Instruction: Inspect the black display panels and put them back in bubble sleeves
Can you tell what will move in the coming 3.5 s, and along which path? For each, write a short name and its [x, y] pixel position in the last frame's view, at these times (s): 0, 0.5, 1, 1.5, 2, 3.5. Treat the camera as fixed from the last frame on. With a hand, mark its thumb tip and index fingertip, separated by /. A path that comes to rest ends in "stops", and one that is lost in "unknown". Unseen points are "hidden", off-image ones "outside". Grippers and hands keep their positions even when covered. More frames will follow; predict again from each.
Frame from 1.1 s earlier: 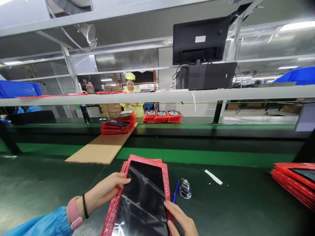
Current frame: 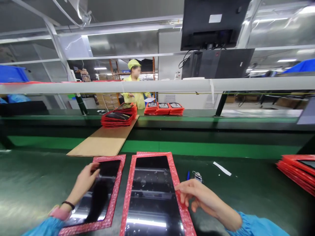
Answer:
black display panel: [153, 193] [152, 198] [153, 199] [153, 202] [152, 195] [164, 145]
left hand: [103, 166]/[103, 168] [133, 191]/[129, 190] [129, 220]/[127, 217] [132, 225]/[127, 222] [134, 195]/[134, 180] [163, 164]/[168, 165]
right hand: [177, 189]/[175, 193] [180, 191]/[175, 191] [181, 194]/[174, 191] [181, 196]/[175, 193] [185, 190]/[179, 192] [192, 152]/[181, 144]

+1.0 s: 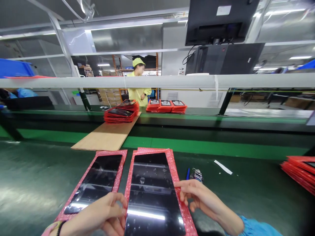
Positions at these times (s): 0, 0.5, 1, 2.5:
black display panel: [153, 191] [153, 195] [152, 187] [165, 140]
left hand: [129, 210]/[127, 207] [132, 214]/[127, 212] [134, 187]/[134, 173] [163, 158]/[168, 159]
right hand: [180, 188]/[173, 186] [180, 190]/[175, 187] [184, 185]/[178, 186] [192, 147]/[182, 139]

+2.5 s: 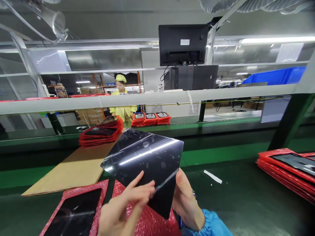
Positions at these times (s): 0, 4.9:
black display panel: [145, 167] [131, 188]
left hand: [144, 193]/[150, 194] [88, 175]/[98, 180]
right hand: [176, 170]/[165, 161] [162, 192]/[177, 216]

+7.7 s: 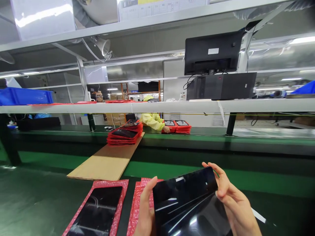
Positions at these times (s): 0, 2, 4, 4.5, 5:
black display panel: [192, 210] [183, 217] [192, 201] [207, 229] outside
left hand: [161, 202]/[150, 173] [164, 191]/[156, 165] unknown
right hand: [218, 188]/[220, 199] [205, 177]/[202, 173] [212, 212]/[228, 231] [211, 202]/[224, 183] [210, 190]/[206, 185]

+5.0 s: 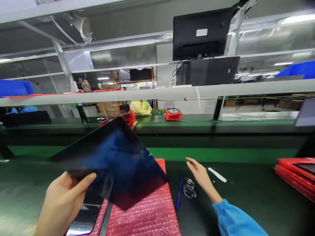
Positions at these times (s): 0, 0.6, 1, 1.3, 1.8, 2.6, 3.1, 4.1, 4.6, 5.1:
black display panel: [145, 188] [144, 196] [142, 199] [141, 199] [137, 196] [83, 202] [87, 190] stops
red bubble sleeve: [144, 210] [144, 210] [144, 210] [144, 210] [140, 198] [85, 203] [86, 190] stops
black display panel: hidden hidden hidden hidden hidden [144, 194] [143, 194] [155, 164] [158, 167] [160, 167]
right hand: [185, 162]/[184, 160] [186, 176]/[184, 178] [185, 175]/[181, 169] [164, 199]/[159, 190] [161, 205]/[155, 194] [160, 197]/[169, 201] [154, 193]/[161, 195] [169, 158]/[170, 151] [175, 158]/[175, 152] [175, 157]/[172, 149]

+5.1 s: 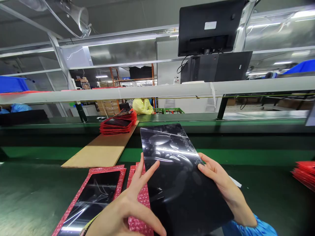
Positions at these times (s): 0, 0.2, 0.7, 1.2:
black display panel: [180, 178] [181, 179] [171, 183] [143, 167]
left hand: [155, 234]/[163, 232] [156, 227]/[158, 231] [138, 166]/[138, 169] [109, 165]/[112, 162]
right hand: [196, 165]/[189, 155] [196, 165]/[190, 155] [192, 166]/[185, 159] [184, 182]/[168, 164]

